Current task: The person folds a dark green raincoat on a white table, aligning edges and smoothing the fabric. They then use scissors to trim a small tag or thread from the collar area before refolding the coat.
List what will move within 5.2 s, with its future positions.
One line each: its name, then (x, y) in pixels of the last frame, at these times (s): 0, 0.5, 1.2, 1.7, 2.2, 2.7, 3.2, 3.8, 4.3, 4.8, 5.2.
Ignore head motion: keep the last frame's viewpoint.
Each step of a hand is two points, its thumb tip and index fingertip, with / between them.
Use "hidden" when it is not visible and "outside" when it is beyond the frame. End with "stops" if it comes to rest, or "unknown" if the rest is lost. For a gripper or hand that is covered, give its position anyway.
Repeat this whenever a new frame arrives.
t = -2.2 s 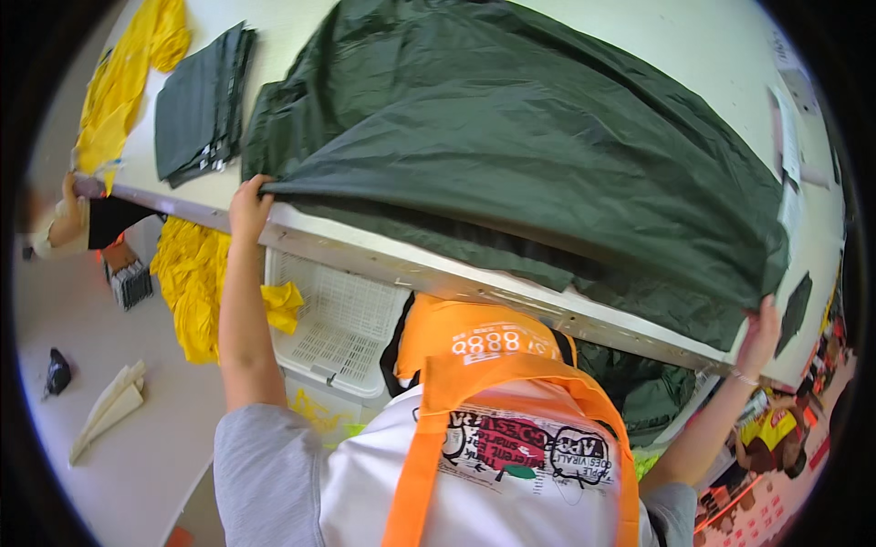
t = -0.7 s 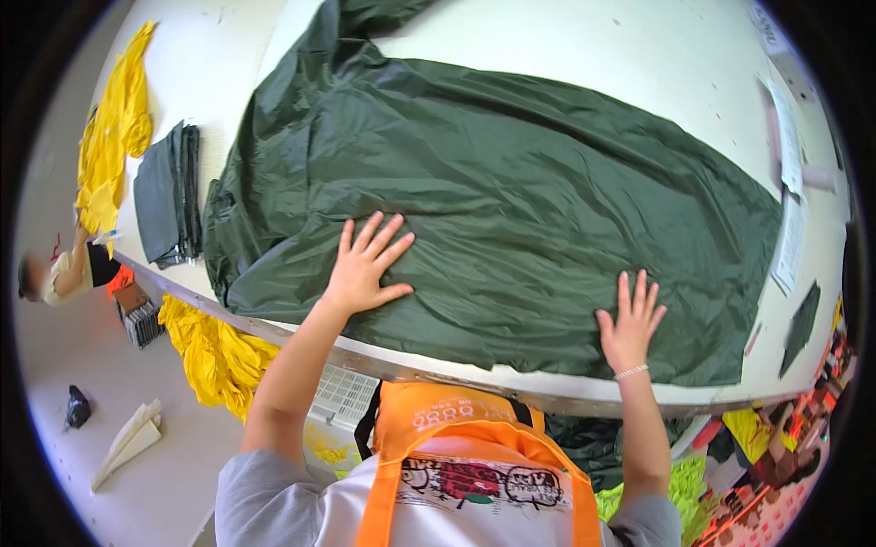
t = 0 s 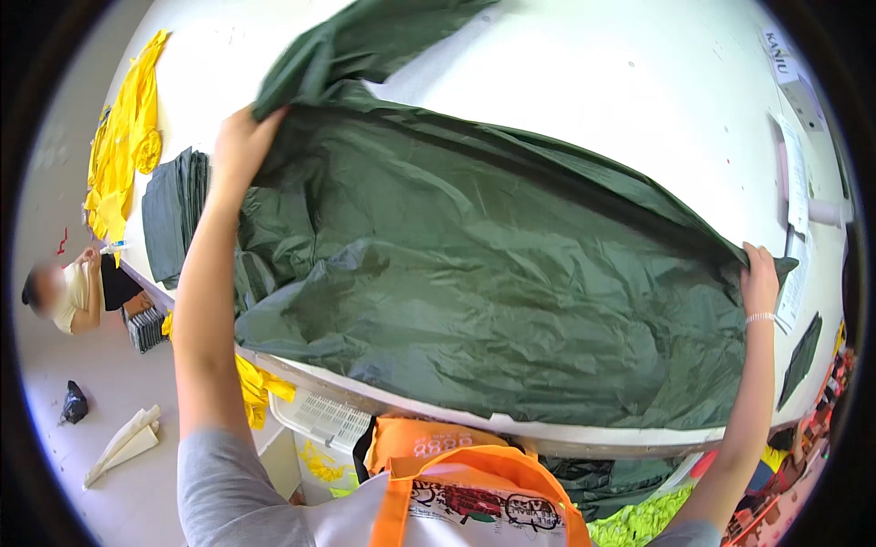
dark green raincoat: (486, 260) (473, 329) (475, 319) (452, 319) (307, 353) (330, 392) (319, 407) (294, 439) (307, 426) (419, 339) (464, 315)
left hand: (281, 108)/(267, 108) (300, 337)/(274, 309) (336, 347)/(313, 331) (346, 355)/(324, 345) (267, 364)/(273, 312) (278, 319)/(292, 280) (254, 301)/(262, 270) (239, 352)/(264, 360) (256, 326)/(268, 319) (144, 278)/(120, 241) (265, 276)/(258, 244)
right hand: (752, 269)/(749, 241) (666, 405)/(672, 375) (683, 397)/(694, 363) (439, 111)/(453, 93) (325, 254)/(291, 249) (349, 349)/(330, 337) (344, 380)/(301, 385) (284, 376)/(305, 399) (309, 369)/(340, 383) (759, 377)/(751, 326) (701, 368)/(691, 364)

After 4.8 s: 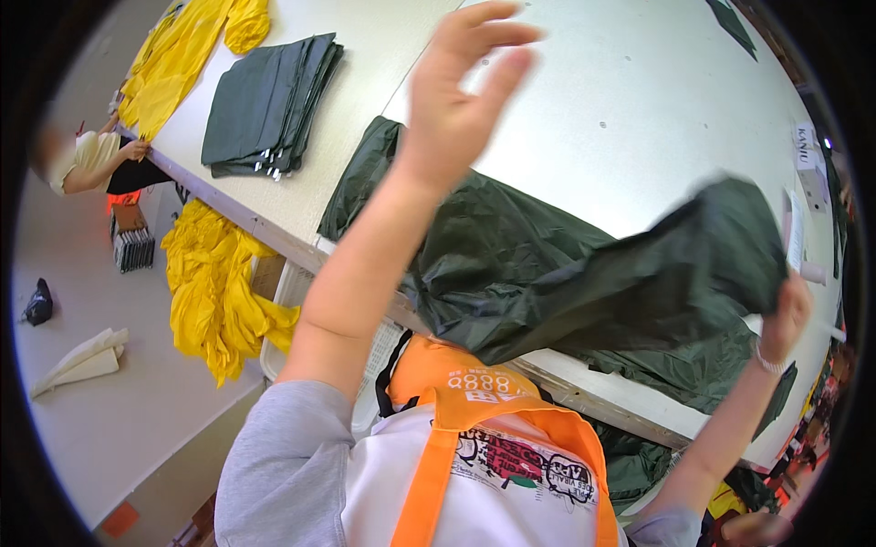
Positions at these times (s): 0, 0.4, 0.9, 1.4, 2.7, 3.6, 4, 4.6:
dark green raincoat: (547, 273) (564, 270) (566, 280) (564, 271) (566, 285) (551, 258) (518, 242) (509, 232)
left hand: (522, 56)/(520, 14) (386, 182)/(403, 145) (403, 153)/(414, 120) (386, 135)/(397, 110) (378, 137)/(377, 128) (472, 183)/(453, 140) (363, 254)/(367, 207) (391, 203)/(393, 142)
right hand: (786, 289)/(776, 270) (709, 366)/(700, 364) (796, 419)/(796, 404) (740, 502)/(744, 485) unknown

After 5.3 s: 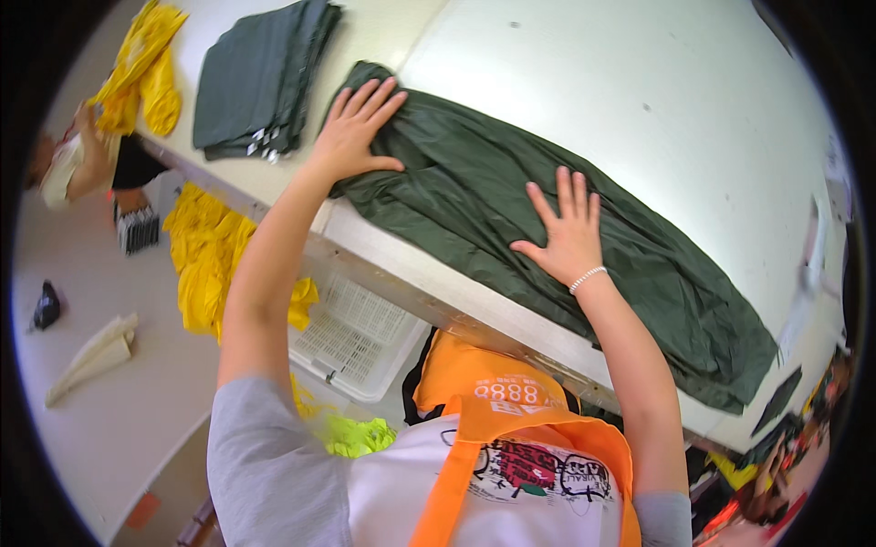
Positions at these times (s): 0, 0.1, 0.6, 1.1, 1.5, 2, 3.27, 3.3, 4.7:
dark green raincoat: (547, 219) (567, 229) (651, 295) (686, 321) (690, 331) (695, 332) (644, 283) (644, 277) (512, 217)
left hand: (402, 166)/(408, 96) (400, 167)/(411, 104) (369, 151)/(400, 99) (619, 283)/(641, 243) (625, 276)/(644, 234) (615, 275)/(632, 228) (637, 265)/(644, 230) (636, 260)/(644, 228) (592, 346)/(597, 329)
right hand: (515, 246)/(531, 186) (528, 253)/(549, 194) (713, 323)/(725, 314) (720, 360)/(713, 361) (703, 387)/(703, 394) (740, 328)/(756, 321) (742, 365)/(741, 344) (752, 366)/(751, 344) (655, 231)/(667, 226)

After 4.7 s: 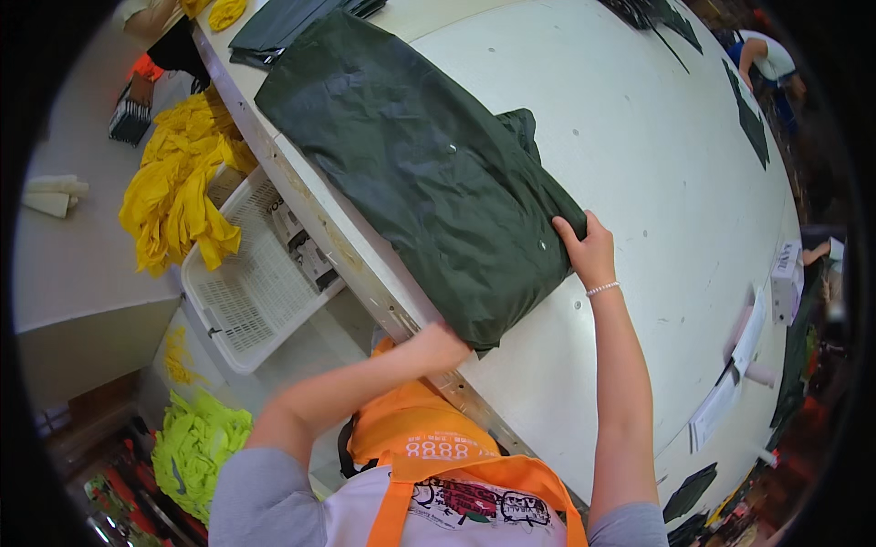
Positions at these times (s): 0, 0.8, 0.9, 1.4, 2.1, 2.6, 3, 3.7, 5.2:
dark green raincoat: (424, 178) (410, 181) (402, 179) (391, 166) (390, 141) (400, 136) (419, 145) (438, 179) (499, 222)
left hand: (468, 344)/(478, 329) (422, 261)/(429, 264) (425, 263)/(431, 261) (429, 250)/(423, 246) (319, 115)/(330, 124) (333, 126)/(315, 113) (338, 120)/(335, 108) (347, 155)/(354, 171) (467, 179)/(495, 134)
right hand: (553, 221)/(570, 230) (492, 164)/(496, 180) (483, 164)/(489, 176) (455, 171)/(476, 126) (403, 73)/(424, 81) (432, 72)/(446, 69) (435, 68)/(413, 54) (450, 76)/(466, 92) (552, 304)/(588, 282)

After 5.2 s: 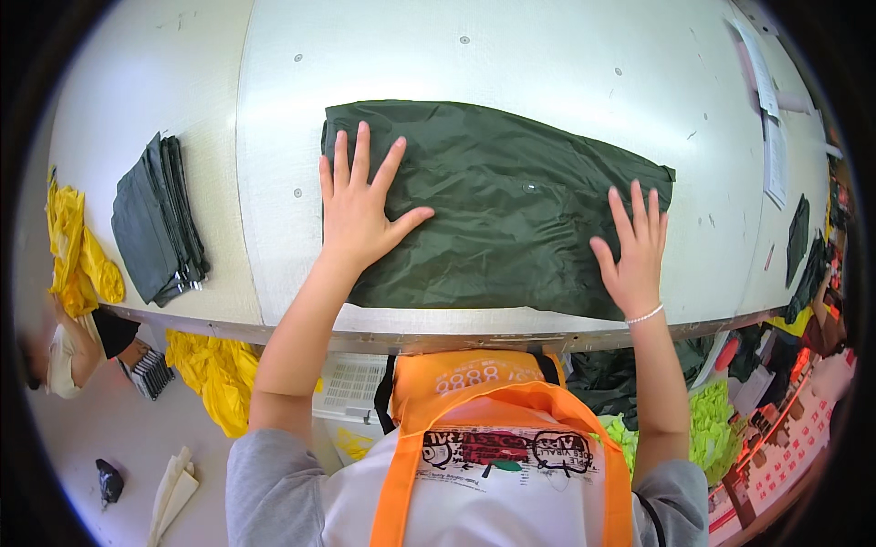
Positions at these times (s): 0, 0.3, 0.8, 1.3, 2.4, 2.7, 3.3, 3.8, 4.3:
dark green raincoat: (493, 212) (495, 202) (499, 196) (561, 238) (539, 213) (547, 218) (587, 306) (536, 264) (549, 257)
left hand: (426, 202)/(402, 137) (425, 189)/(411, 127) (556, 213)/(539, 163) (594, 252)/(607, 212) (618, 240)/(619, 197) (618, 244)/(624, 201) (596, 292)/(616, 280) (536, 254)/(566, 245) (487, 313)/(489, 300)
right hand: (596, 230)/(615, 186) (609, 240)/(629, 205) (627, 250)/(648, 220) (652, 333)/(671, 286) (648, 235)/(652, 240) (665, 263)/(687, 255) (647, 352)/(658, 306) (611, 246)/(635, 217) (609, 260)/(624, 260)

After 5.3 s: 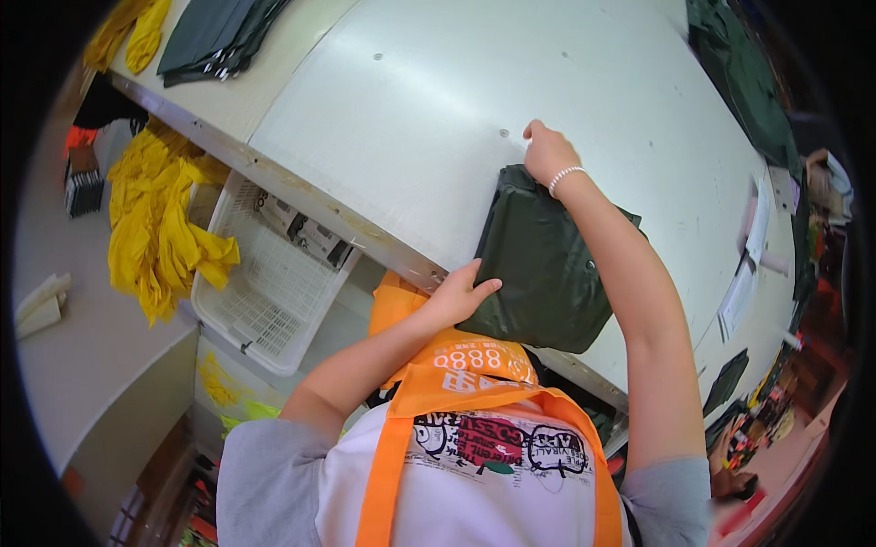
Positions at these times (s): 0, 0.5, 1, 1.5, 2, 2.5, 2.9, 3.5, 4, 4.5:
dark green raincoat: (545, 263) (544, 255) (609, 208) (539, 262) (532, 262) (532, 265) (540, 270) (544, 260) (541, 273) (542, 287)
small red thread scissors: (701, 379) (701, 379) (701, 379) (701, 379) (701, 379) (701, 379) (701, 379) (700, 382) (686, 300) (605, 346)
left hand: (497, 285)/(487, 263) (537, 170)/(521, 176) (598, 149)/(591, 117) (449, 318)/(474, 298) unknown
right hand: (528, 150)/(534, 143) (626, 235)/(613, 225) (682, 236)/(688, 211) (555, 349)/(561, 337) (545, 256)/(575, 230) (548, 267)/(574, 241) (636, 318)/(653, 312) (697, 380)/(696, 384) (670, 275)/(671, 263) (551, 267)/(549, 252)

